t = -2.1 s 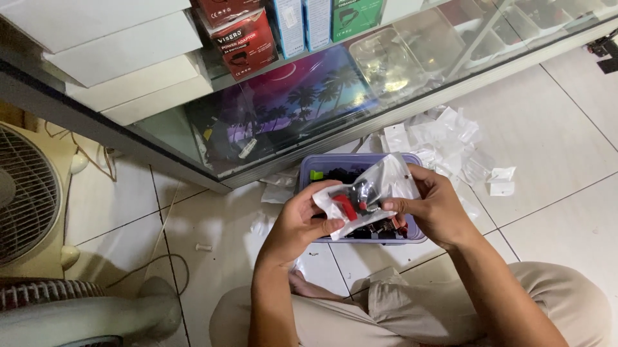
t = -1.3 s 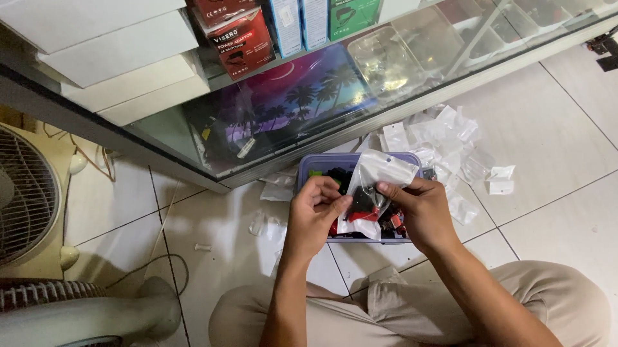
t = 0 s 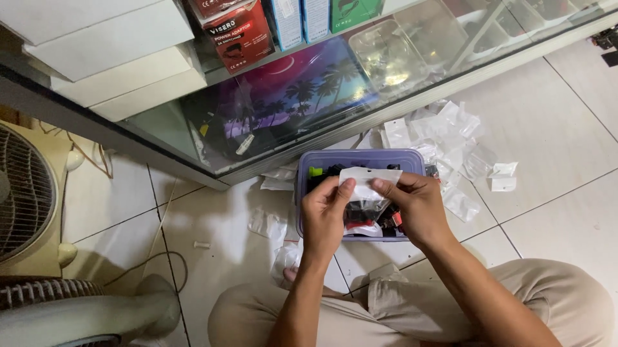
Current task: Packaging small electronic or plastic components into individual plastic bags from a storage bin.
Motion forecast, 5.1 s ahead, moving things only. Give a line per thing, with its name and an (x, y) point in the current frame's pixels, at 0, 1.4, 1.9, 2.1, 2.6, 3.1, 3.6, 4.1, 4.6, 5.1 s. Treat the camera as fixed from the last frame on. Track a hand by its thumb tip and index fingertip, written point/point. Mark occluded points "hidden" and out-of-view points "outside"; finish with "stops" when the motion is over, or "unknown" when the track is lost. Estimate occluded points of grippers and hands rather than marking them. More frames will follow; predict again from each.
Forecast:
filled plastic bag with red and black switch: (368, 199) (361, 197) (364, 193) (364, 195) (395, 176) (492, 146) (467, 168) (437, 190) stops
left hand: (351, 183)/(356, 185) (351, 180)/(351, 191) (344, 181)/(350, 179) (341, 187)/(347, 190) (379, 196)/(377, 185) (360, 191)/(359, 185) (361, 197)/(358, 189) (298, 194)/(313, 181) (224, 213)/(232, 211) (219, 208)/(230, 205)
right hand: (370, 181)/(369, 175) (368, 186)/(369, 184) (359, 194)/(355, 188) (356, 211)/(352, 195) (386, 216)/(387, 186) (461, 171)/(484, 141) (467, 162)/(470, 163) (441, 166)/(455, 152) (268, 262)/(273, 257) (263, 248)/(269, 225)

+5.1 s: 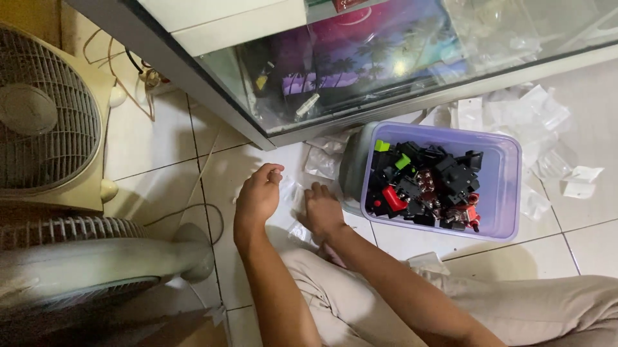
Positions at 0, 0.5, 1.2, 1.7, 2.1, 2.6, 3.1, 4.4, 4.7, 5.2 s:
white and clear zip bag with hang hole: (323, 163) (320, 163) (340, 218) (427, 156) (469, 172) (466, 175) (471, 176) (482, 203) (461, 201) (481, 203)
left hand: (274, 173)/(283, 171) (281, 169)/(289, 168) (303, 187)/(318, 178) (372, 161)/(368, 158) (480, 188)/(464, 185) (473, 187)/(457, 188) (444, 188)/(440, 207) (446, 183)/(455, 165) (429, 168)/(432, 164) (467, 226)/(465, 164)
right hand: (300, 216)/(308, 194) (313, 187)/(313, 180) (338, 262)/(328, 254) (462, 159)/(498, 133) (445, 200)/(453, 178) (467, 188)/(453, 185) (455, 203)/(457, 199) (449, 227)/(439, 187) (445, 233)/(425, 204) (475, 225)/(441, 175)

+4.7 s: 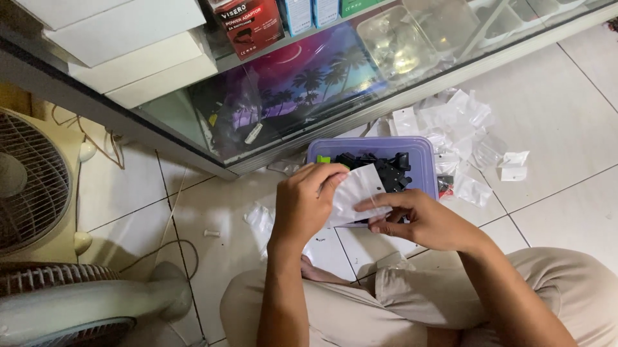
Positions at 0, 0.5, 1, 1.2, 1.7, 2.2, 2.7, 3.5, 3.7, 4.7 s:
white and clear zip bag with hang hole: (355, 195) (374, 194) (364, 182) (354, 181) (303, 171) (305, 171) (328, 176) (361, 188) stops
black switch with red trigger: (338, 203) (338, 203) (338, 203) (338, 203) (338, 203) (337, 203) (396, 176) (404, 186) (404, 184) (397, 185)
left hand: (345, 173)/(348, 170) (387, 218)/(374, 165) (381, 208)/(363, 151) (374, 209)/(350, 149) (327, 190)/(297, 140) (329, 192)/(299, 138) (352, 200)/(329, 147) (379, 215)/(372, 158) (382, 220)/(380, 164) (381, 213)/(380, 162)
right hand: (374, 228)/(354, 205) (398, 216)/(363, 178) (396, 219)/(361, 198) (389, 219)/(352, 192) (334, 216)/(332, 197) (336, 217)/(332, 201) (402, 184)/(396, 145) (398, 205)/(401, 169) (395, 202)/(405, 166) (406, 199)/(405, 171)

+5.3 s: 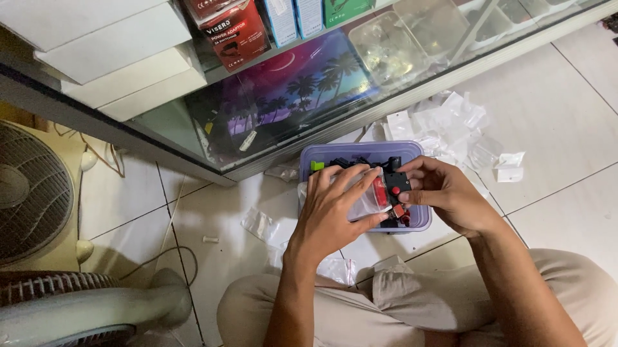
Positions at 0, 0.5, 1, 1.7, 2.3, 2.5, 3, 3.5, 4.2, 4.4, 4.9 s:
white and clear zip bag with hang hole: (362, 195) (364, 197) (362, 196) (359, 196) (360, 201) (359, 199) (343, 165) (346, 163) (354, 150) (351, 152) (354, 158)
black switch with red trigger: (393, 187) (394, 189) (391, 189) (382, 189) (388, 196) (385, 193) (387, 181) (387, 182) (389, 174) (389, 173) (379, 180)
left hand: (380, 215)/(380, 170) (380, 219)/(380, 172) (380, 218)/(380, 173) (377, 215)/(379, 171) (386, 221)/(388, 177) (384, 221)/(385, 177) (389, 201)/(370, 193) (385, 195)/(371, 189) (378, 186)/(377, 190) (383, 188)/(384, 190) (350, 179)/(314, 168)
right hand: (403, 198)/(399, 175) (405, 196)/(402, 178) (402, 197)/(403, 177) (390, 200)/(393, 178) (400, 196)/(394, 180) (399, 196)/(395, 178) (395, 192)/(405, 176) (395, 194)/(400, 166) (392, 195)/(403, 162) (392, 193)/(402, 157) (383, 196)/(383, 170)

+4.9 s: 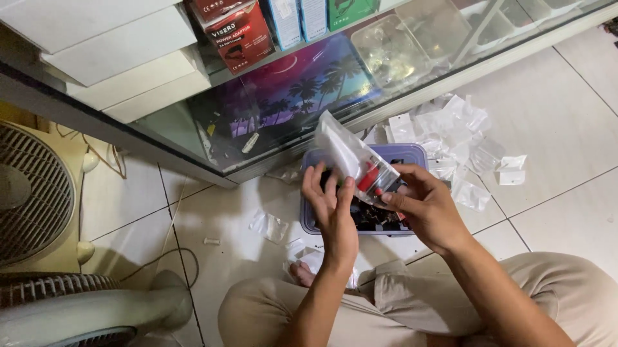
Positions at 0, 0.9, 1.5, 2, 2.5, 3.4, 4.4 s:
white and clear zip bag with hang hole: (354, 159) (357, 151) (364, 139) (396, 148) (403, 139) (361, 179) (366, 187)
black switch with red trigger: (380, 181) (377, 195) (372, 174) (388, 188) (394, 181) (365, 179) (371, 180)
left hand: (350, 180)/(315, 169) (375, 181)/(351, 160) (374, 193)/(343, 154) (389, 204)/(379, 174) (369, 184)/(373, 187) (388, 203)/(380, 180) (354, 177)/(351, 162)
right hand: (383, 198)/(383, 171) (375, 213)/(381, 175) (391, 193)/(394, 187) (381, 205)/(385, 165) (387, 197)/(393, 169) (392, 194)/(399, 190) (384, 201)/(392, 193)

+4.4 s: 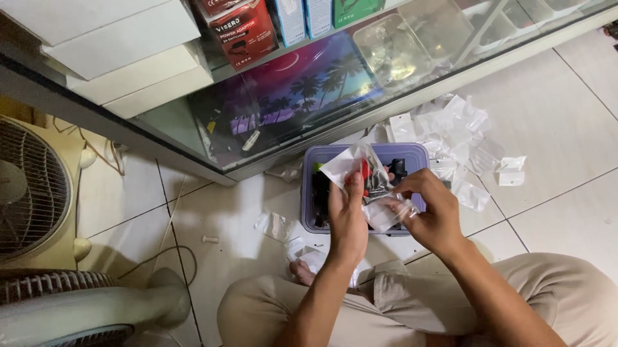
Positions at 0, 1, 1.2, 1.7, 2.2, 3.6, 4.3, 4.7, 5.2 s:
white and clear zip bag with hang hole: (367, 184) (388, 181) (392, 178) (392, 178) (394, 179) (391, 181) (392, 196) (390, 203) (385, 200)
black switch with red trigger: (372, 177) (372, 179) (378, 178) (380, 177) (381, 180) (373, 184) (385, 211) (380, 225) (380, 220)
left hand: (355, 174)/(352, 159) (337, 170)/(338, 165) (359, 170)/(356, 167) (344, 170)/(344, 173) (372, 185)/(352, 151) (383, 184)/(376, 161) (375, 187)/(376, 185) (372, 183)/(376, 186) (376, 183)/(377, 192)
right hand: (385, 198)/(393, 190) (397, 198)/(396, 172) (386, 185)/(400, 177) (394, 188)/(408, 178) (400, 186)/(408, 174) (395, 189)/(396, 186) (394, 187)/(392, 188) (397, 188)/(397, 184) (379, 186)/(383, 186)

